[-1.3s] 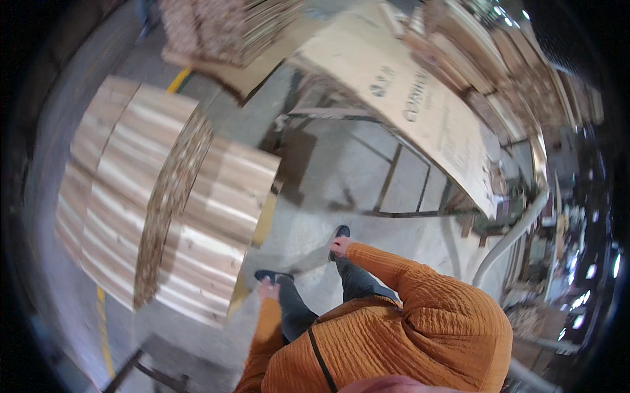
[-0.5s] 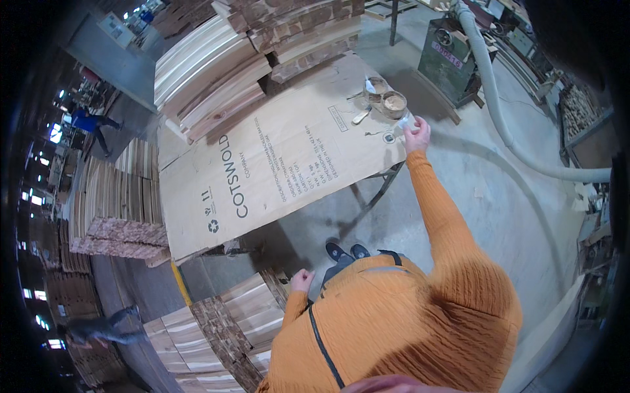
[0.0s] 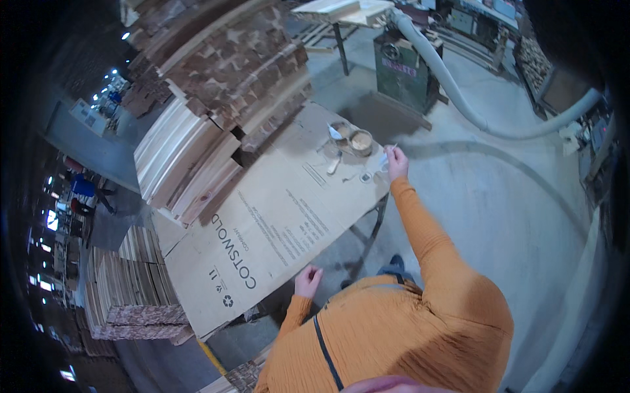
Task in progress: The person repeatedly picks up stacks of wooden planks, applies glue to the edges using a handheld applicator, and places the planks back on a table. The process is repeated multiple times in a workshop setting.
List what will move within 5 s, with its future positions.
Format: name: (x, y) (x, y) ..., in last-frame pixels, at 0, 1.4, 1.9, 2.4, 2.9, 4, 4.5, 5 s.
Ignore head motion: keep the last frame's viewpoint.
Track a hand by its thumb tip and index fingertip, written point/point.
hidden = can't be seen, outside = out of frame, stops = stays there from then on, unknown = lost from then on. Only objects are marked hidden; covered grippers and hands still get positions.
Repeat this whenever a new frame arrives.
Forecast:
small white glue bottle with pointed nozzle: (385, 161) (387, 202) (389, 206) (396, 203) (414, 205) (373, 158) stops
left hand: (321, 269)/(320, 271) (376, 202)/(376, 181) (375, 212)/(377, 187) (384, 214)/(377, 194) (380, 218)/(378, 185) (343, 261)/(333, 251) (267, 243)/(264, 240) (147, 218)/(163, 217)
right hand: (388, 147)/(386, 147) (381, 191)/(379, 197) (380, 193)/(377, 197) (383, 192)/(382, 197) (406, 196)/(405, 201) (370, 153)/(369, 151) (377, 160)/(376, 146) (393, 151)/(402, 137)

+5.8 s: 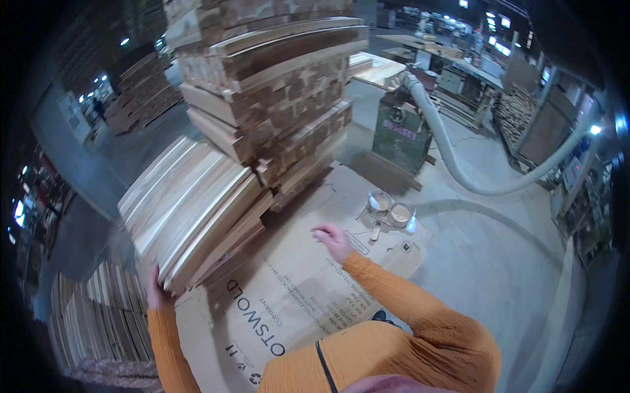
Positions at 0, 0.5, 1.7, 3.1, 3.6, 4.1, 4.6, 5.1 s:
bundle of light wooden planks with chalk marks: (195, 214) (192, 274) (220, 273) (289, 340) (323, 348) (332, 338) (410, 362) (417, 330)
left hand: (153, 266)/(164, 263) (163, 351)/(169, 337) unknown
right hand: (317, 233)/(313, 230) (238, 208)/(232, 224) (245, 233)/(249, 217) (330, 239)/(306, 230) (352, 225)/(327, 220) (358, 217)/(333, 211) (368, 196)/(350, 200) (383, 196)/(381, 192)

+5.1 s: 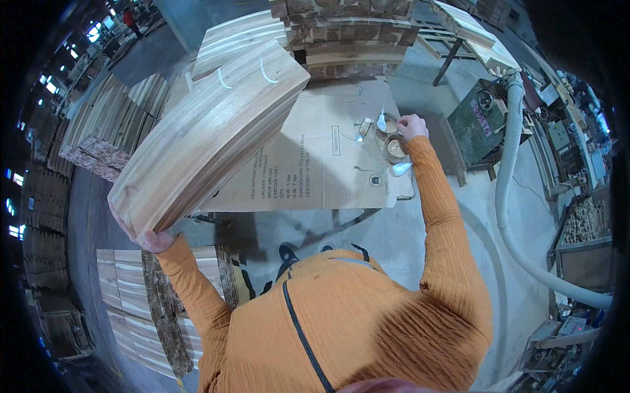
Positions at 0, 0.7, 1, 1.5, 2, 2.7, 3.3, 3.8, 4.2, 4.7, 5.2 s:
bundle of light wooden planks with chalk marks: (207, 140) (203, 139) (201, 139) (200, 138) (197, 138) (190, 150) (191, 150) (189, 146) (192, 146) (195, 146) (195, 138)
left hand: (142, 233)/(113, 196) (143, 231)/(113, 193) (141, 229)/(112, 192) (142, 227)/(112, 190) (144, 216)/(117, 188) (150, 215)/(124, 191) (150, 216)/(123, 191) (145, 212)/(121, 187) (147, 215)/(122, 191) (146, 217)/(122, 190) (139, 209)/(117, 182)
right hand: (399, 126)/(399, 123) (392, 124)/(394, 120) (394, 121)/(398, 119) (403, 147)/(405, 143) (401, 134)/(403, 132) (233, 73)/(237, 66) (233, 71)/(234, 67) (233, 64)/(231, 62) (234, 71)/(227, 59) (226, 60)/(231, 57) (274, 60)/(275, 58)

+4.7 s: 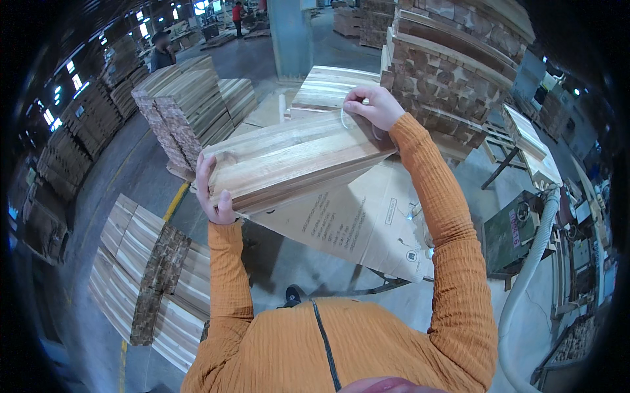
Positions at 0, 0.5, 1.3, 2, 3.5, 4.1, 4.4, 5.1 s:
right hand: (347, 106)/(349, 106) (381, 124)/(381, 123) (376, 125)/(383, 124) (370, 109)/(341, 103) (402, 137)/(379, 126) (400, 137)/(379, 127) (404, 140)/(389, 123) (361, 126)/(344, 112)

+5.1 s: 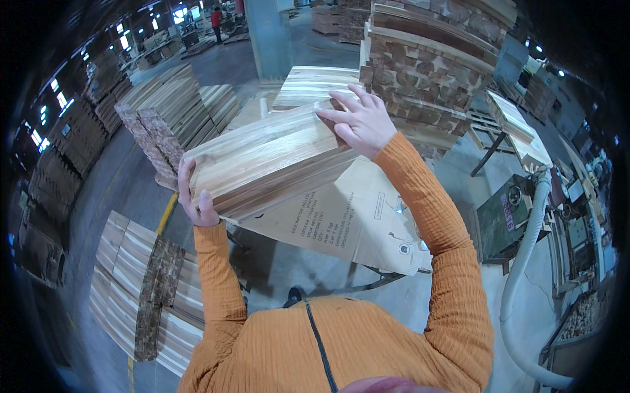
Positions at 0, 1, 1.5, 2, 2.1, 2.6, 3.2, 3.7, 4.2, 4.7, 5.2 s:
small white glue bottle with pointed nozzle: (426, 244) (426, 244) (426, 244) (430, 242) (431, 242) (456, 238) (364, 90) (360, 100) (361, 102) (363, 97) (382, 192)
bundle of light wooden planks with chalk marks: (276, 160) (278, 156) (283, 157) (286, 152) (286, 150) (284, 151) stops
left hand: (205, 192)/(192, 160) (205, 192)/(193, 159) (193, 188)/(186, 156) (189, 190)/(185, 159) (189, 190)/(183, 159) (200, 186)/(192, 157) (200, 177)/(192, 149) (201, 185)/(192, 156) unknown
right hand: (341, 124)/(322, 111) (373, 144)/(366, 126) (465, 234)/(459, 242) (422, 245)/(436, 246) (422, 245)/(437, 244) (446, 228)/(452, 231) (358, 87)/(362, 90) (355, 92)/(361, 100) (360, 93)/(364, 103) (368, 89)/(369, 99) (378, 198)/(380, 196)

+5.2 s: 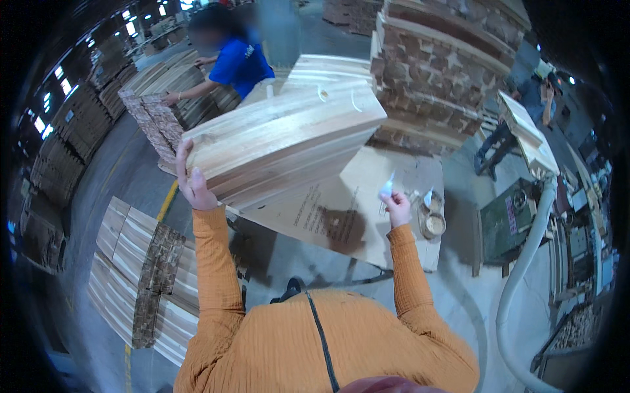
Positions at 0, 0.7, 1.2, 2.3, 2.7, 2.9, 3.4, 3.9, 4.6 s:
small white glue bottle with pointed nozzle: (387, 190) (380, 227) stops
right hand: (382, 195)/(384, 192) (378, 231)/(382, 225) (433, 222)/(435, 222) (430, 175)/(432, 175) (367, 104)/(369, 103) (364, 103)/(370, 100) (360, 106)/(367, 90) (413, 167)/(409, 169) (375, 234)/(386, 224)

